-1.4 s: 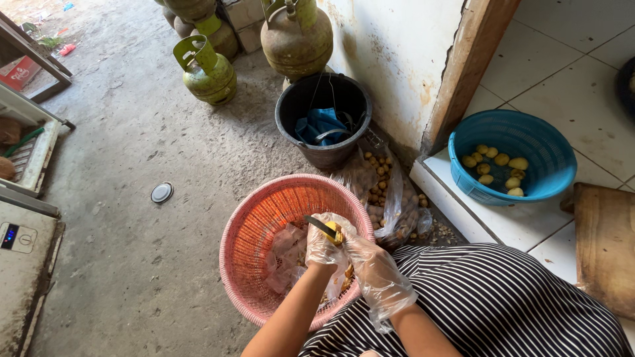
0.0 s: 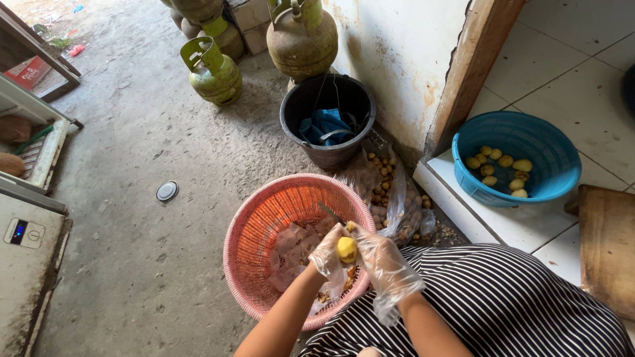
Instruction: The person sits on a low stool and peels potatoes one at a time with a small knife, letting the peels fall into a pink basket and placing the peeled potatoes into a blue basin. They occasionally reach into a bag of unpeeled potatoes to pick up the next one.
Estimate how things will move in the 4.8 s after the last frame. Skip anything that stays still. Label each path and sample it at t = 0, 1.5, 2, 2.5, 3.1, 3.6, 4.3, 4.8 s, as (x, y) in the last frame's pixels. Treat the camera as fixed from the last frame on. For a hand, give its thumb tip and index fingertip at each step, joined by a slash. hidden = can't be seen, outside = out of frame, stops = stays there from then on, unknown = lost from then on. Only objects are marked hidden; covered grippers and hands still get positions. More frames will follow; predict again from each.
small kitchen knife: (339, 220) (329, 228) (327, 232) (342, 218) (329, 230) (331, 230) (335, 225) (342, 220)
round yellow potato: (346, 249) (335, 229) (331, 229) (344, 240) (329, 232) (330, 232) (337, 236) (336, 235)
left hand: (350, 228)/(353, 235) (318, 215)/(332, 218) (325, 217)/(330, 216) (339, 224)/(342, 224) (311, 219)/(326, 218) (316, 217)/(325, 221) (321, 218)/(334, 224) (332, 218)/(340, 224)
right hand: (350, 244)/(345, 225) (347, 251)/(347, 237) (350, 249)/(347, 240) (361, 239)/(355, 222) (351, 250)/(341, 233) (349, 250)/(345, 235) (353, 249)/(348, 242) (363, 233)/(351, 232)

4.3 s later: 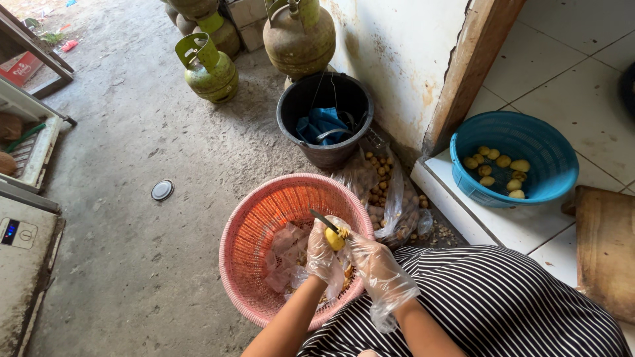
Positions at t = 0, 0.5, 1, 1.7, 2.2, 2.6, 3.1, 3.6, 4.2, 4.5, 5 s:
small kitchen knife: (332, 227) (339, 222) (320, 234) (342, 228) (317, 235) (327, 232) (333, 233) (352, 217) (339, 225) (337, 226) (350, 214)
round yellow potato: (334, 238) (333, 237) (324, 237) (325, 237) (321, 236) (333, 234) (334, 230) (348, 234) (342, 228) (340, 229) (346, 233)
left hand: (318, 219)/(331, 225) (329, 220)/(337, 225) (323, 221)/(341, 231) (321, 221)/(328, 227) (305, 222)/(323, 227) (321, 217)/(331, 218) (326, 215)/(336, 220) (339, 220)/(346, 225) (320, 230)/(336, 221) (328, 215)/(340, 221) (335, 220)/(346, 224)
right hand: (350, 252)/(345, 245) (360, 235)/(348, 234) (337, 254)/(337, 234) (353, 232)/(341, 229) (337, 249)/(328, 227) (346, 244)/(340, 228) (360, 251)/(348, 235) (371, 236)/(363, 225) (359, 248)/(353, 228) (357, 249)/(352, 229) (366, 241)/(360, 228)

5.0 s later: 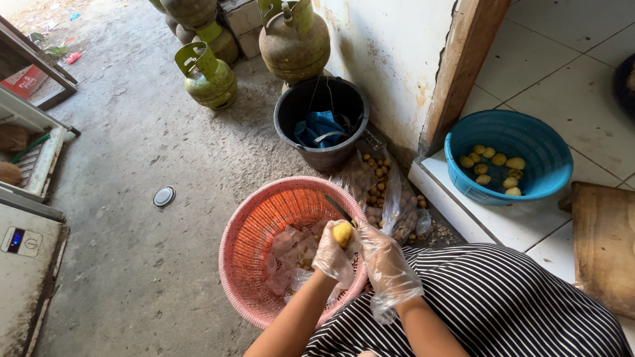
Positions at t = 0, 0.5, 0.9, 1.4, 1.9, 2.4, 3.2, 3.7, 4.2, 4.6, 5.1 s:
small kitchen knife: (344, 213) (340, 219) (338, 222) (327, 229) (327, 229) (331, 226) (331, 225) (326, 234) (325, 229) (323, 231) (346, 221)
round yellow potato: (342, 233) (336, 229) (342, 225) (335, 229) (336, 228) (338, 230) (337, 232) (331, 227) (331, 225) (331, 230) (336, 230)
right hand: (359, 240)/(354, 227) (354, 245)/(348, 220) (349, 241)/(346, 215) (346, 250)/(340, 227) (349, 250)/(340, 231) (356, 247)/(344, 225) (349, 245)/(341, 228) (336, 255)/(330, 229) (346, 250)/(339, 232) (353, 251)/(341, 233) (359, 237)/(352, 222)

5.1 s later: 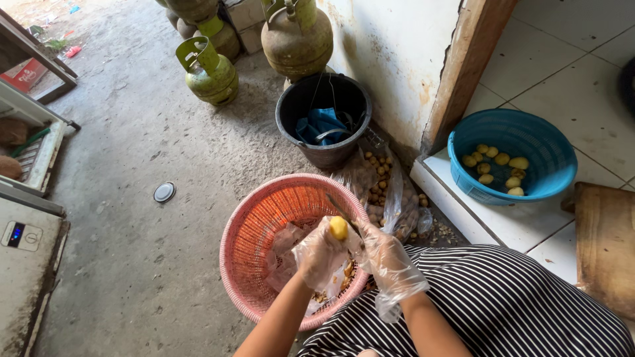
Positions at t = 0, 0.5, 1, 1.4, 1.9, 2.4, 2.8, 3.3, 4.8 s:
small kitchen knife: (348, 220) (348, 220) (342, 222) (352, 217) (370, 239) (391, 196) (513, 165) (481, 166) (461, 163)
round yellow potato: (338, 228) (336, 226) (333, 226) (323, 228) (326, 234) (344, 231) (424, 181) hidden hidden
left hand: (330, 223)/(347, 221) (324, 218)/(335, 223) (322, 220)/(338, 230) (298, 242)/(311, 232) (319, 223)/(327, 224) (339, 223)/(345, 221) (426, 177)/(427, 174) (395, 174)/(394, 171) (399, 180)/(396, 174)
right hand: (362, 236)/(355, 221) (364, 233)/(357, 228) (358, 238)/(351, 239) (361, 232)/(360, 239) (382, 246)/(384, 241) (404, 208)/(399, 216) (514, 172)/(490, 181) (484, 178)/(472, 180) (472, 178)/(466, 183)

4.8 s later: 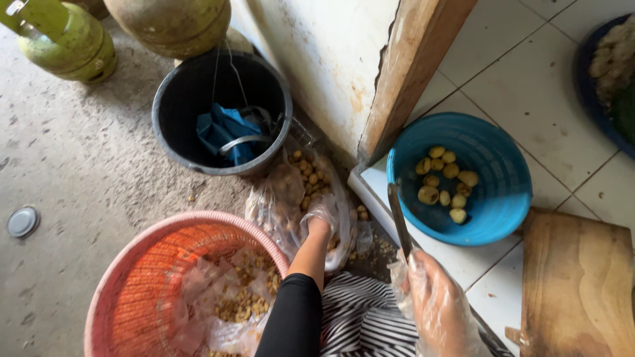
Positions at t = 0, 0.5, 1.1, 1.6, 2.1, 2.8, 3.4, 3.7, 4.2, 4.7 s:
small kitchen knife: (402, 230) (396, 233) (393, 231) (395, 230) (393, 231) outside outside outside outside outside
small oblong potato: hidden hidden hidden hidden (304, 194) (229, 324) (211, 350) outside outside outside
left hand: (333, 203)/(329, 192) (328, 178)/(324, 180) (327, 197)/(330, 192) (328, 204)/(329, 199) (314, 204)/(310, 193) (220, 342)/(226, 314) (206, 345)/(226, 345) outside outside (229, 350)/(243, 356)
right hand: (415, 264)/(407, 257) (410, 256)/(409, 251) (405, 254)/(404, 250) (406, 260)/(407, 258) (406, 269)/(400, 254) outside outside outside outside outside

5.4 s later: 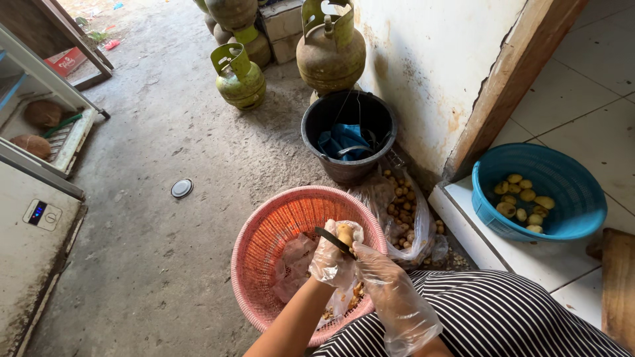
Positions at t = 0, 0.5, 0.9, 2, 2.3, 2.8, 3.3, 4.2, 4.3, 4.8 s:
small kitchen knife: (338, 243) (336, 245) (339, 245) (345, 234) (341, 244) (343, 243) (344, 245) (351, 237) stops
small oblong potato: (344, 238) (344, 239) (344, 244) (353, 255) (345, 247) (349, 249) (346, 248) (352, 259) (349, 256) (353, 259)
left hand: (352, 236)/(355, 238) (332, 221)/(343, 230) (343, 223)/(341, 240) (359, 244)/(352, 231) (340, 229)/(349, 234) (342, 222)/(348, 236) (349, 239)/(360, 244) (350, 240)/(356, 249) (347, 235)/(358, 244) (354, 235)/(358, 244)
right hand: (368, 283)/(358, 256) (362, 274)/(357, 262) (354, 269)/(348, 248) (361, 264)/(356, 238) (357, 274)/(351, 249) (359, 273)/(352, 247) (364, 271)/(357, 249) (370, 263)/(360, 242) stops

